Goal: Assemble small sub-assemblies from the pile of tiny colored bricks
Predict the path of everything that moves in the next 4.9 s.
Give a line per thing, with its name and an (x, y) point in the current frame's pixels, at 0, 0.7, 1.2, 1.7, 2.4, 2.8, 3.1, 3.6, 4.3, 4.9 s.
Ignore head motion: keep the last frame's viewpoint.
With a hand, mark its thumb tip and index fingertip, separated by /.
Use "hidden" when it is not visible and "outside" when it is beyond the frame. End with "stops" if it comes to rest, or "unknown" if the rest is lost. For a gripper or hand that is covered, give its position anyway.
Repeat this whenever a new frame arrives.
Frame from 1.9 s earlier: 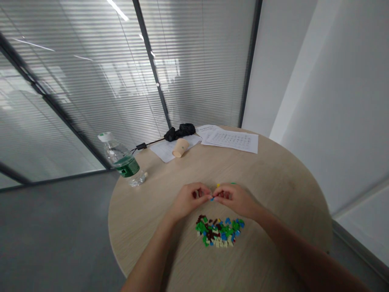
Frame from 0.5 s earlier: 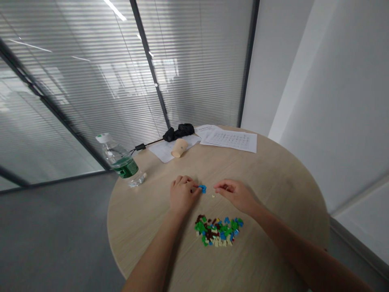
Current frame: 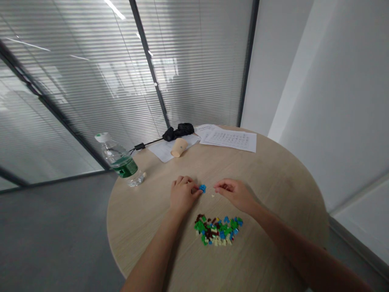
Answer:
tiny dark brown brick: (209, 220) (209, 220) (211, 214) (213, 193) (187, 188) (188, 189) (188, 189) hidden hidden hidden
left hand: (201, 191)/(198, 190) (199, 191)/(199, 191) (197, 184)/(199, 184) (211, 196)/(213, 195) (185, 186)/(185, 188) (185, 187)/(186, 189) (185, 188)/(188, 190) (185, 187)/(187, 188) (196, 187)/(199, 188) (197, 187)/(199, 189)
right hand: (215, 190)/(213, 190) (215, 216)/(212, 217) (212, 212)/(211, 214) (214, 195)/(214, 194) (217, 190)/(216, 189) (218, 190)/(216, 189) (217, 191)/(215, 190) (217, 192)/(215, 192) (201, 216)/(199, 217) (204, 215)/(202, 216)

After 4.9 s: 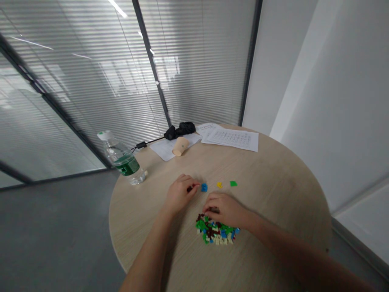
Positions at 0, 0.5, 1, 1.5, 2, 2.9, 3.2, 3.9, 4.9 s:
tiny dark brown brick: (204, 214) (209, 199) (210, 193) (187, 187) (187, 188) hidden hidden hidden hidden
tiny dark brown brick: hidden (201, 216) (201, 216) (201, 216) (201, 216) (201, 216) (201, 216) (204, 214) (207, 206)
left hand: (198, 186)/(200, 187) (203, 188)/(204, 193) (212, 194)/(210, 196) (185, 185)/(186, 186) (184, 187)/(187, 189) (185, 184)/(185, 187) (194, 185)/(196, 187) (198, 186)/(200, 189) (201, 189)/(201, 193)
right hand: (205, 213)/(203, 215) (211, 199)/(208, 200) (212, 193)/(211, 195) (217, 189)/(213, 187) (217, 188)/(213, 187) (217, 190)/(212, 189) (208, 211)/(199, 215) (207, 217)/(201, 216) (209, 207)/(207, 208)

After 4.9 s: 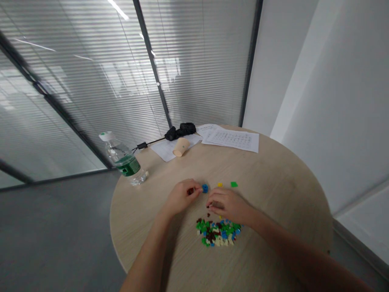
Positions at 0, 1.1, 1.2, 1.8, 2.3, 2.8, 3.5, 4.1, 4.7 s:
tiny dark brown brick: (208, 207) (189, 189) (189, 189) (189, 188) hidden hidden hidden hidden hidden
tiny dark brown brick: (208, 215) (208, 215) (208, 215) (208, 215) (208, 215) (210, 213) (208, 194) (188, 188) (189, 189)
left hand: (201, 190)/(202, 194) (187, 188)/(189, 189) (186, 188)/(188, 189) (187, 187)/(188, 190) (187, 184)/(188, 186) (200, 187)/(204, 189) (212, 197)/(209, 203) (184, 188)/(185, 189) (186, 190)/(188, 190)
right hand: (210, 208)/(208, 209) (216, 196)/(211, 197) (216, 197)/(212, 198) (216, 198)/(211, 199) (210, 209)/(207, 212) (209, 213)/(208, 215) (211, 199)/(208, 196) (217, 193)/(211, 191) (217, 195)/(210, 192)

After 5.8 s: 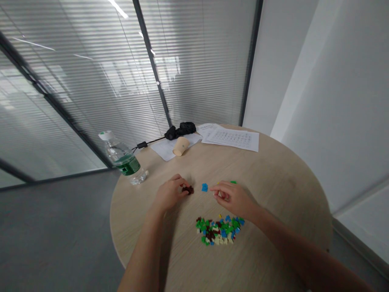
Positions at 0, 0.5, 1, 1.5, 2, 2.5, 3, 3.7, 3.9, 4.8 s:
tiny yellow brick: (221, 216) (221, 216) (220, 214) (223, 181) (220, 183) hidden hidden hidden hidden hidden
tiny blue brick: hidden hidden hidden hidden hidden (224, 214) (223, 209) (215, 197) (207, 189) (204, 186)
left hand: (187, 192)/(190, 189) (188, 190)/(190, 189) (192, 187)/(193, 187) (198, 189)/(201, 190) (199, 190)/(202, 191) (208, 199)/(212, 200) (204, 196)/(209, 197) (216, 198)/(215, 200) (206, 189)/(206, 190) (202, 189)/(203, 189)
right hand: (217, 195)/(209, 192) (220, 211)/(217, 216) (219, 214)/(219, 217) (223, 182)/(223, 184) (223, 180)/(220, 180) (228, 217)/(224, 217) (226, 210)/(222, 211) (215, 198)/(215, 200) (218, 188)/(216, 190) (221, 187)/(217, 186)

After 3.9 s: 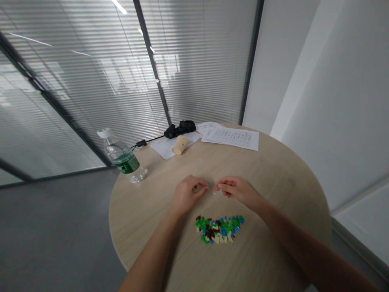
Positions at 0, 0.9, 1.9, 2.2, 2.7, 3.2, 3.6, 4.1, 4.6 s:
tiny blue brick: hidden hidden (220, 197) (216, 194) (207, 187) (203, 185) (203, 186) hidden hidden
left hand: (205, 188)/(206, 188) (201, 188)/(202, 187) (204, 187)/(207, 185) (217, 197)/(216, 195) (208, 187)/(209, 188) (201, 184)/(203, 184) (201, 183)/(201, 183) (196, 180)/(198, 181) (196, 180)/(198, 181)
right hand: (217, 186)/(216, 189) (220, 186)/(216, 185) (219, 200)/(220, 204) (218, 193)/(218, 192) (218, 189)/(219, 188) (221, 193)/(220, 195) (221, 197)/(219, 198) (221, 222)/(217, 223) (220, 219)/(217, 222)

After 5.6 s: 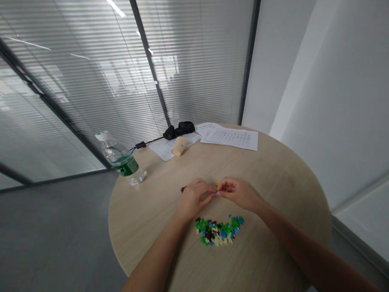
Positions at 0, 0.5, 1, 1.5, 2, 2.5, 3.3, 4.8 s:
tiny blue brick: (217, 192) (203, 187) (203, 187) (200, 187) hidden hidden hidden hidden
tiny green brick: hidden hidden hidden (207, 221) (206, 220) (226, 184) (233, 180) (234, 181)
left hand: (215, 193)/(216, 194) (202, 185)/(203, 185) (200, 184)/(203, 185) (194, 181)/(197, 181) (196, 186)/(198, 185) (199, 186)/(202, 184) (196, 183)/(199, 183) (199, 196)/(203, 196)
right hand: (217, 194)/(217, 193) (220, 190)/(218, 190) (211, 216)/(209, 217) (211, 221)/(205, 222) (207, 221)/(206, 224) (228, 186)/(223, 186) (235, 179)/(233, 180) (228, 183)/(228, 184)

